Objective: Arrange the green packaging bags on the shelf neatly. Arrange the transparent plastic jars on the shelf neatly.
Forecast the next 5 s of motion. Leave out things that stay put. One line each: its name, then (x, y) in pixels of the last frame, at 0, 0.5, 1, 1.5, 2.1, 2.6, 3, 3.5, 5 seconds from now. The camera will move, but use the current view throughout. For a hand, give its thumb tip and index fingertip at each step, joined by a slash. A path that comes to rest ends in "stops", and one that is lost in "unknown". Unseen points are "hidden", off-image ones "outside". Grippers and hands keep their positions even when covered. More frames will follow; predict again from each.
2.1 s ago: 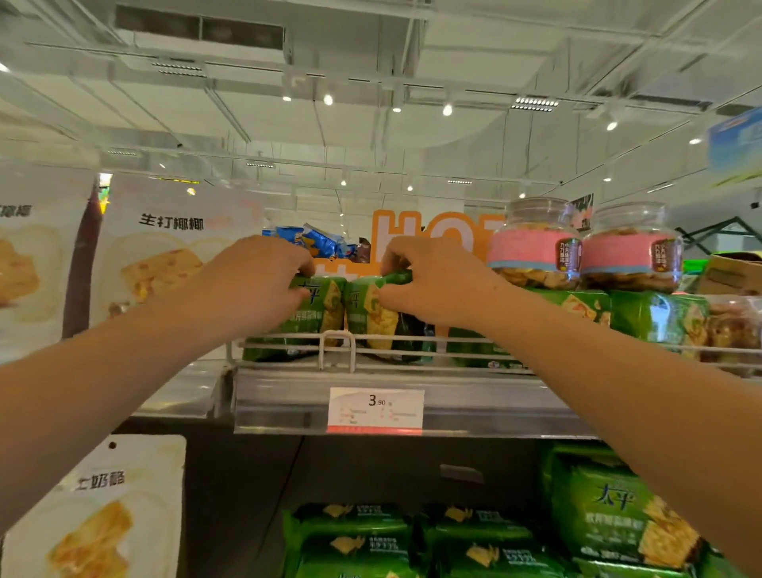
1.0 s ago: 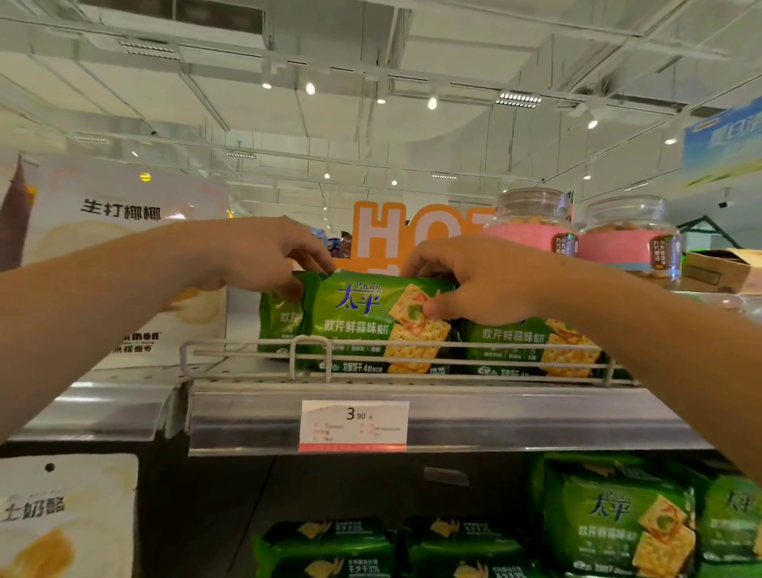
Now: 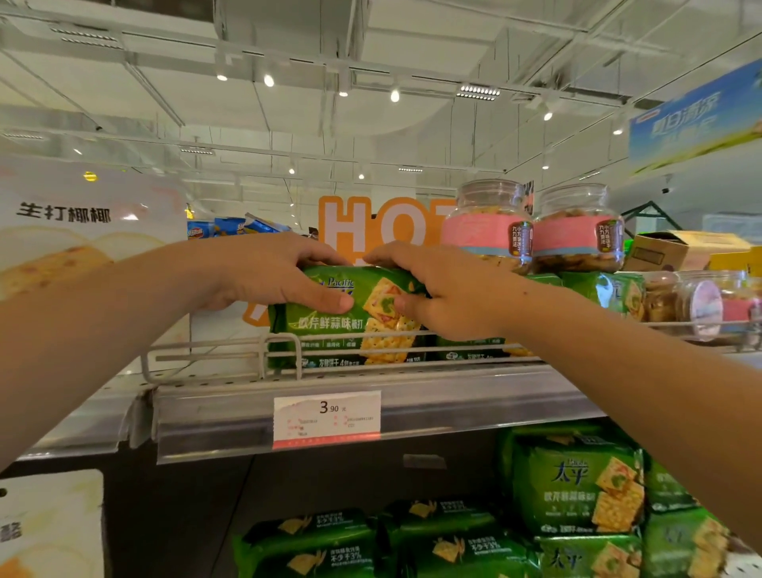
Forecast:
green cracker bag: (351, 317) (326, 311) (326, 311) (326, 311) (326, 311) (326, 311) (326, 311) hidden hidden
clear biscuit jar with pink label: (488, 229) (488, 229) (488, 229) (488, 229) (488, 229) (491, 234) (572, 187) outside outside
clear biscuit jar with pink label: (576, 231) (576, 231) (576, 231) (576, 231) (576, 231) (582, 232) (692, 209) outside outside
left hand: (355, 303)/(358, 269) (451, 364)/(463, 264) (505, 375)/(448, 327) (519, 380)/(450, 332) (529, 198)/(500, 154) (525, 191)/(503, 193) (597, 126)/(572, 116) outside outside
right hand: (384, 298)/(360, 256) (498, 321)/(472, 282) (619, 351)/(603, 315) (620, 354)/(602, 318) (617, 181)/(614, 154) (572, 189)/(580, 192) (693, 159)/(691, 155) outside outside

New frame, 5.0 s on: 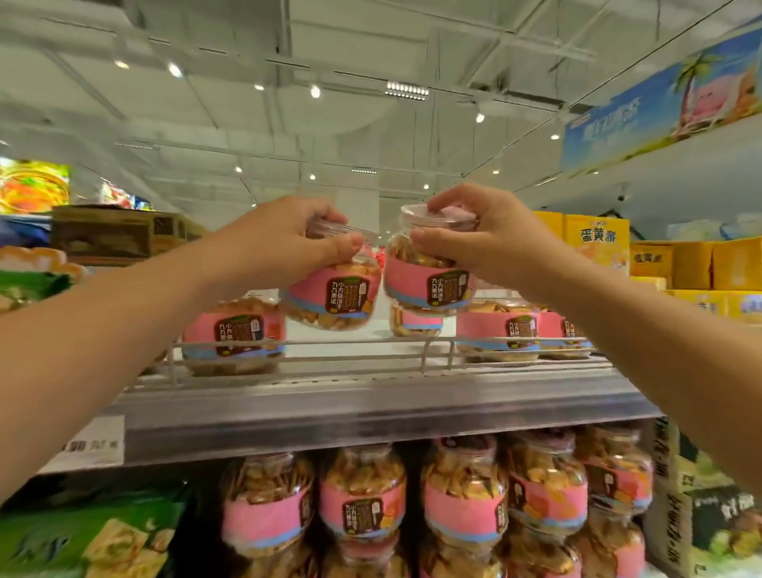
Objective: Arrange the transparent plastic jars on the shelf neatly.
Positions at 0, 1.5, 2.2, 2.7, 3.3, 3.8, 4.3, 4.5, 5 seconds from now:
clear biscuit jar with pink label: (335, 280) (339, 325) stops
clear biscuit jar with pink label: (430, 262) (421, 321) (420, 325) stops
clear biscuit jar with pink label and lid: (100, 322) (100, 322) (110, 325) (138, 310) (120, 327) (120, 296) (217, 184) (296, 202) (337, 230)
clear biscuit jar with pink label: (235, 334) (235, 334) (235, 334) (225, 327) (224, 326) (226, 296) (326, 211) (400, 221) (424, 233)
left hand: (366, 237)/(358, 227) (391, 317)/(371, 252) (120, 330)/(151, 281) (129, 261)/(141, 284) (142, 276)/(167, 274) (134, 253)/(169, 242) (235, 128)/(246, 128) (320, 153)/(329, 150) (366, 190)/(357, 175)
right hand: (413, 232)/(421, 208) (407, 277)/(410, 259) (186, 283)/(216, 249) (192, 285)/(227, 279) (187, 287)/(226, 275) (182, 254)/(225, 254) (282, 153)/(328, 161) (361, 170)/(396, 177) (398, 188)/(421, 200)

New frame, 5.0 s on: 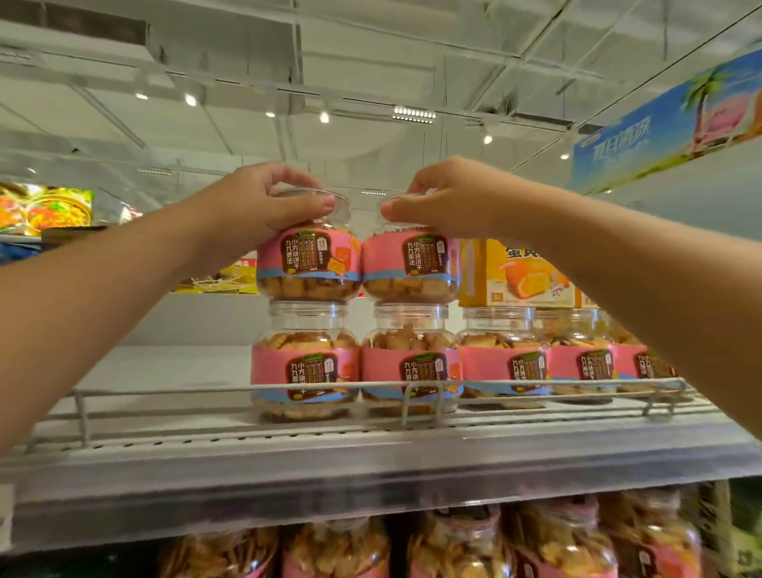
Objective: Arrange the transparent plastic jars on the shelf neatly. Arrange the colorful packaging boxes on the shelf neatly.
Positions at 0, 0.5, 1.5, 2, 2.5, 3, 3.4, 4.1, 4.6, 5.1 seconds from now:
yellow custard pie box: (522, 269) (522, 269) (522, 269) (522, 269) (522, 269) (522, 269) (516, 266) (618, 235) (723, 261) (704, 282)
yellow custard pie box: (617, 268) (617, 268) (617, 268) (617, 268) (617, 268) (617, 268) (621, 269) (724, 236) outside outside
left hand: (337, 204)/(333, 188) (310, 213)/(294, 188) (415, 456)/(395, 386) (607, 455)/(559, 365) (648, 442)/(570, 389) (660, 346)/(600, 300) (550, 282)/(509, 231) (629, 250)/(621, 199) (743, 274)/(721, 234) (740, 297)/(709, 243)
right hand: (379, 202)/(408, 216) (380, 203)/(404, 213) (528, 425)/(517, 362) (696, 414)/(664, 356) (716, 412)/(666, 374) (706, 318)/(665, 279) (613, 273)/(609, 214) (712, 249)/(707, 192) outside outside/(743, 242)

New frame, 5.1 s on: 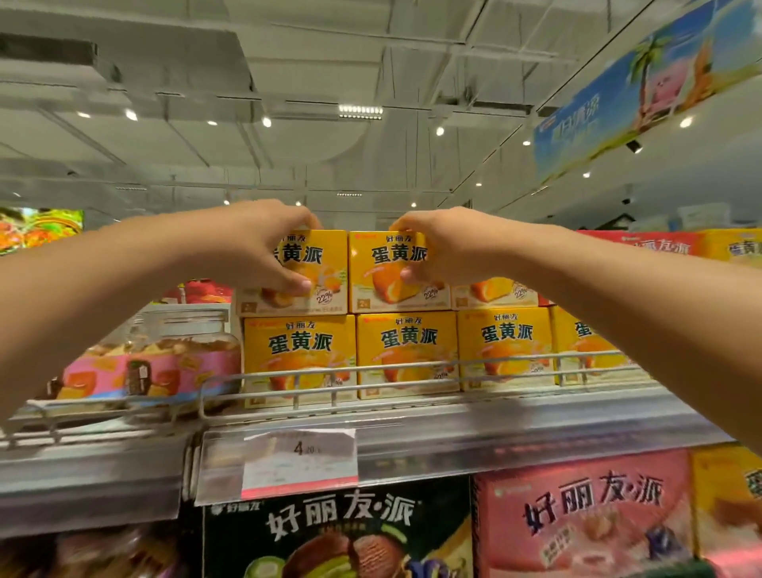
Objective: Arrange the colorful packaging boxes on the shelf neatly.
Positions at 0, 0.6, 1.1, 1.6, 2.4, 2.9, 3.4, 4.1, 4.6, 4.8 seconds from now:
yellow custard pie box: (494, 278) (495, 271) (496, 268) (478, 269) stops
red chocolate pie box: hidden (583, 268) (583, 268) (583, 268) (583, 268) (583, 268) (586, 266) outside outside outside
left hand: (313, 288)/(320, 225) (369, 273)/(353, 234) (393, 265)/(381, 194) (550, 408)/(518, 352) (691, 395)/(627, 355) (605, 256)/(566, 194) (599, 264)/(571, 230) outside outside outside
right hand: (398, 273)/(390, 222) (462, 274)/(440, 230) (478, 274)/(447, 214) (623, 371)/(608, 335) (731, 374)/(693, 342) (726, 372)/(694, 346) (726, 370)/(693, 344) outside outside outside

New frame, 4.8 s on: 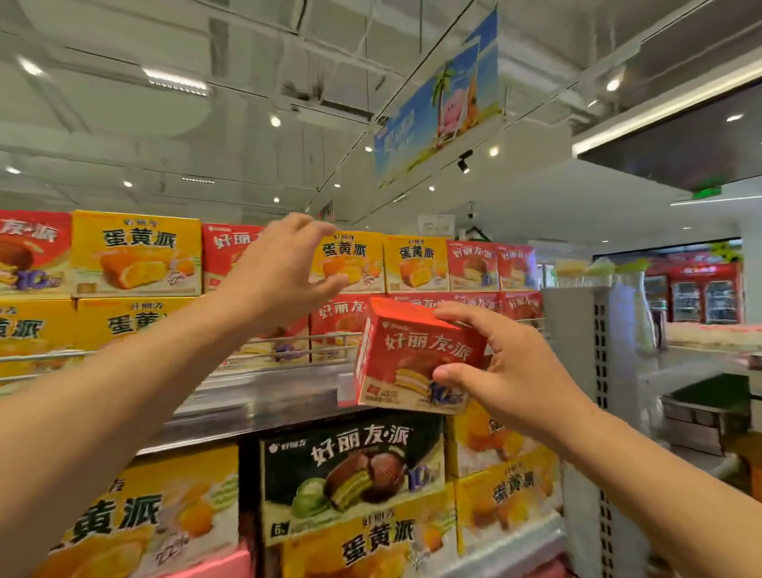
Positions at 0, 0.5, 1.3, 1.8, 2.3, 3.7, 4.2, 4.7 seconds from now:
red chocolate pie box: (418, 358) (440, 320) (343, 210) (345, 265) (344, 266) (237, 258) stops
yellow custard pie box: (350, 262) (352, 256) (154, 186) (203, 221) (243, 236) outside outside outside
yellow custard pie box: (417, 263) (417, 263) (417, 263) (417, 263) (417, 263) (148, 334) outside outside
left hand: (349, 275)/(335, 220) (340, 267)/(326, 222) (131, 207)/(115, 139) (181, 239)/(167, 170) (220, 253)/(212, 192) outside outside outside
right hand: (430, 369)/(430, 308) (460, 331)/(456, 278) (360, 211)/(352, 166) (346, 261)/(346, 230) (355, 259)/(349, 237) (95, 377)/(137, 272) outside outside

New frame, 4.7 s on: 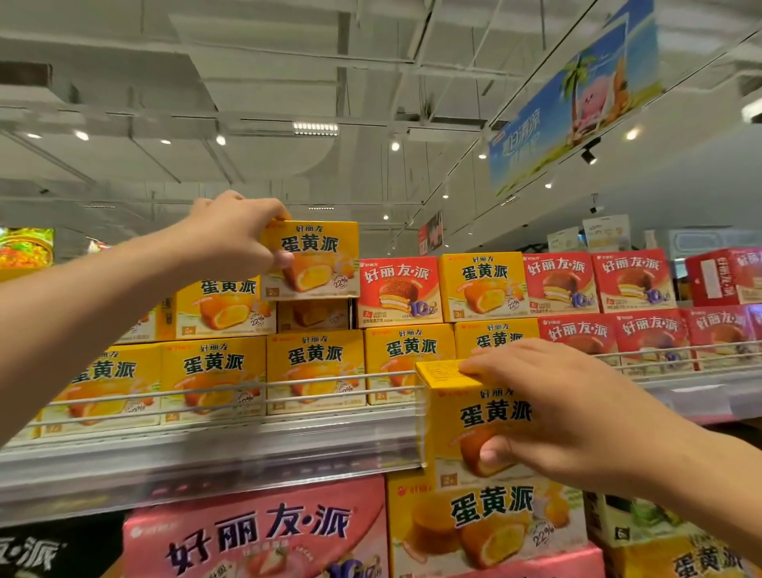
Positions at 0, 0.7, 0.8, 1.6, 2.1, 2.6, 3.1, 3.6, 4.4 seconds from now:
yellow custard pie box: (226, 303) (222, 301) (224, 301) (207, 303) stops
yellow custard pie box: (311, 260) (310, 292) (310, 292) (310, 292) (310, 292) (310, 292) (310, 295) stops
yellow custard pie box: (486, 423) (447, 410) (407, 401) (293, 403) (287, 402) (292, 395) (341, 425) (403, 427) (436, 236)
red chocolate pie box: (399, 291) (399, 291) (399, 291) (399, 291) (399, 291) (399, 291) (399, 291) (407, 292) (318, 159)
left hand: (298, 255)/(290, 224) (242, 255)/(247, 242) (236, 286)/(242, 262) (262, 301)/(284, 262) (275, 289)/(274, 256) (279, 293)/(293, 239) (288, 299)/(297, 263) (397, 304)/(385, 246) (301, 172)/(288, 129)
right hand: (478, 460)/(450, 365) (437, 443)/(409, 352) (391, 426)/(371, 345) (269, 426)/(273, 361) (257, 422)/(264, 355) (269, 413)/(273, 344) (312, 446)/(315, 359) (380, 447)/(365, 338) (422, 254)/(411, 200)

